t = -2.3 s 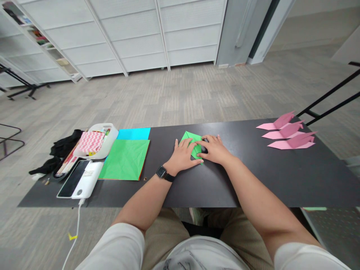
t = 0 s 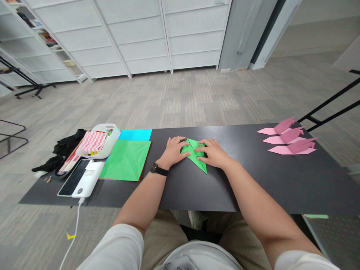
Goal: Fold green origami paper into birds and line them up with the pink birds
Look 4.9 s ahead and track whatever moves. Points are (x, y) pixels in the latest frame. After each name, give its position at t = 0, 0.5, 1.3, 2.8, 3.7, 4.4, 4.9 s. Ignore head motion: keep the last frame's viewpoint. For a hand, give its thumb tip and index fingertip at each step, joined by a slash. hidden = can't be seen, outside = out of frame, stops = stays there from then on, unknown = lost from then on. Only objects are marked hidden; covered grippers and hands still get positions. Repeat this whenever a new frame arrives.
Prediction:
folded green origami paper: (194, 153) (194, 153) (195, 155) (194, 154) (198, 146) (173, 127) (194, 147)
left hand: (189, 153)/(190, 145) (190, 154)/(188, 141) (190, 156)/(188, 140) (191, 154)/(190, 149) (191, 145)/(183, 131) (170, 131)/(167, 130) (190, 155)/(194, 152)
right hand: (199, 158)/(195, 152) (199, 159)/(194, 152) (199, 160)/(195, 154) (198, 158)/(194, 151) (204, 140)/(206, 141) (215, 134)/(213, 132) (211, 142)/(203, 138)

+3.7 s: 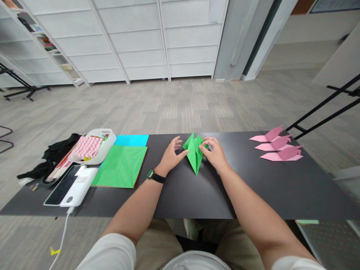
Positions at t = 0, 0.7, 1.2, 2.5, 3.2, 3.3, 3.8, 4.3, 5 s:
folded green origami paper: (194, 152) (170, 133) (190, 153) (189, 155) (190, 153) stops
left hand: (187, 151)/(180, 138) (166, 137)/(164, 137) (186, 161)/(190, 158) (190, 165)/(193, 157) (187, 163)/(193, 159) (187, 164)/(194, 160) (191, 168)/(192, 164) (193, 165)/(192, 164) (193, 165)/(196, 161)
right hand: (200, 147)/(201, 147) (210, 141)/(208, 139) (206, 149)/(199, 145) (205, 155)/(195, 147) (202, 153)/(195, 154) (201, 154)/(195, 155) (200, 154)/(199, 155) stops

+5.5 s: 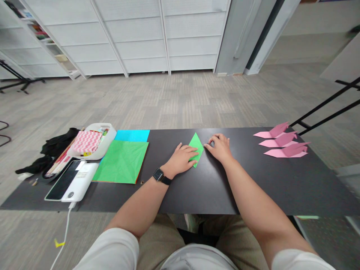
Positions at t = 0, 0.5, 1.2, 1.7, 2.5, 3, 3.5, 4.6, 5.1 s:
left hand: (197, 162)/(201, 156) (193, 157)/(200, 154) (193, 157)/(199, 153) (199, 163)/(200, 155) (199, 168)/(200, 154) (199, 169)/(199, 153) (181, 150)/(186, 148) (192, 153)/(192, 152) (190, 152)/(188, 151)
right hand: (206, 144)/(209, 144) (201, 148)/(200, 147) (198, 160)/(200, 148) (205, 147)/(207, 138) (202, 150)/(208, 135) (204, 148)/(203, 146) (205, 149)/(202, 146) (203, 151)/(201, 149) (200, 155)/(198, 154)

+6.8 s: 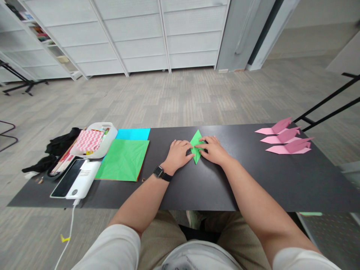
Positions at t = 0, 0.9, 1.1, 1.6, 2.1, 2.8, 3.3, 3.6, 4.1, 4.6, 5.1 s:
left hand: (194, 155)/(193, 150) (195, 157)/(194, 148) (195, 160)/(194, 148) (195, 155)/(192, 150) (195, 158)/(193, 150) (190, 150)/(191, 145) (190, 152)/(191, 149) (190, 148)/(192, 147) (190, 151)/(191, 153) (193, 152)/(194, 151) (190, 151)/(190, 151)

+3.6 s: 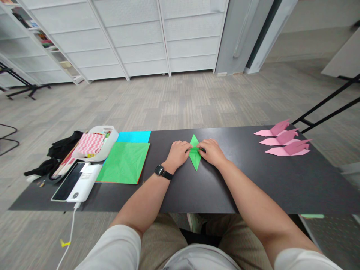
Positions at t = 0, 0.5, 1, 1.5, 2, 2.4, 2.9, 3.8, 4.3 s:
left hand: (190, 150)/(192, 150) (190, 153)/(191, 155) (193, 155)/(194, 153) (190, 154)/(190, 153) (188, 154)/(186, 153) (191, 156)/(190, 152) (191, 153)/(194, 149) (189, 155)/(194, 155) (192, 159)/(193, 156)

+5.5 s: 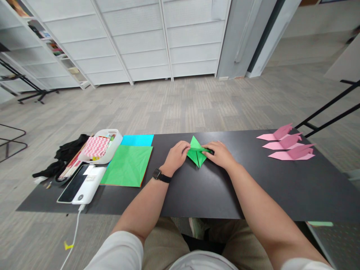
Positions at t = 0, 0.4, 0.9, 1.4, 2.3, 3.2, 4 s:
folded green origami paper: (196, 152) (198, 156) (198, 158) (199, 158) (199, 158) (203, 162) (204, 161)
left hand: (188, 148)/(191, 150) (191, 155)/(192, 149) (192, 155)/(193, 150) (193, 153)/(193, 152) (191, 151)/(194, 149) (191, 153)/(200, 148) (194, 154)/(194, 151)
right hand: (204, 153)/(200, 148) (206, 152)/(201, 152) (204, 153)/(202, 154) (204, 153)/(200, 151) (204, 152)/(199, 148) (205, 151)/(197, 148) (205, 150)/(201, 139)

